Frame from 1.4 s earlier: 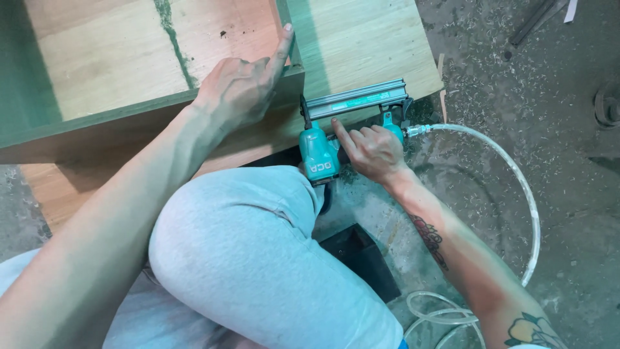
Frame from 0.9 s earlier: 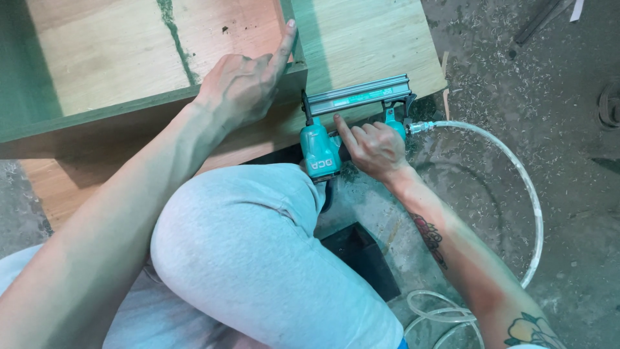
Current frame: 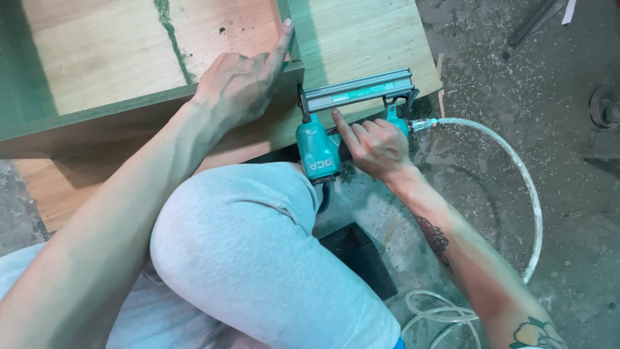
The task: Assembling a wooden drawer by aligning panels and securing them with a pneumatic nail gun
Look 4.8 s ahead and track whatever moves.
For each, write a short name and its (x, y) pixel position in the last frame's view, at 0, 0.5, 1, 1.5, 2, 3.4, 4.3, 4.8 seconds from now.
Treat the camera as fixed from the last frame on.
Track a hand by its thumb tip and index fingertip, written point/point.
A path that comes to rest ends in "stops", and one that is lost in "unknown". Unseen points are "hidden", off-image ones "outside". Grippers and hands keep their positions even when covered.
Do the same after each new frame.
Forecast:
teal pneumatic nail gun: (352, 120) (353, 119) (351, 118) (351, 117) (352, 116) (387, 23) (338, 181) (338, 181)
wooden drawer frame: (145, 58) (147, 57) (146, 56) (143, 56) (147, 55) (51, 1) outside (118, 36)
left hand: (267, 72)/(285, 21) (265, 71)/(285, 19) (266, 71)/(284, 17) (264, 67)/(283, 15) (263, 70)/(283, 15) (52, 113)/(35, 57) outside outside
right hand: (349, 128)/(335, 104) (349, 127)/(342, 111) (350, 124)/(333, 101) (352, 123)/(335, 98) (347, 122)/(339, 105) (388, 48)/outside outside (305, 104)/(332, 100)

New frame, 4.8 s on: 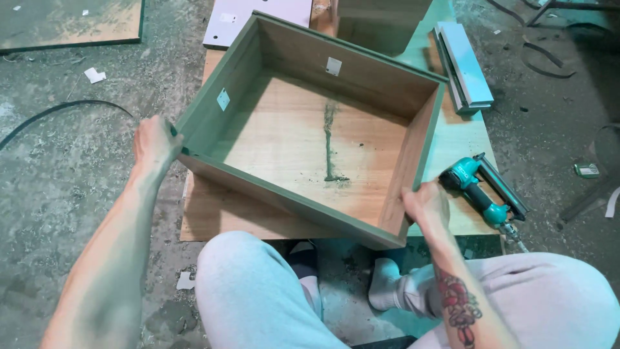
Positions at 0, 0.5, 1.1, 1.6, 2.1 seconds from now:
wooden drawer frame: (312, 131) (303, 139) (281, 136) (274, 149) (268, 136)
left hand: (179, 139)/(177, 139) (207, 142)/(168, 147) (246, 191)/(230, 197) (201, 188)/(191, 188) (192, 175)/(179, 181)
right hand: (403, 192)/(413, 198) (381, 207)/(395, 224) (385, 102)/(398, 79) (370, 136)/(377, 131) (358, 130)/(369, 132)

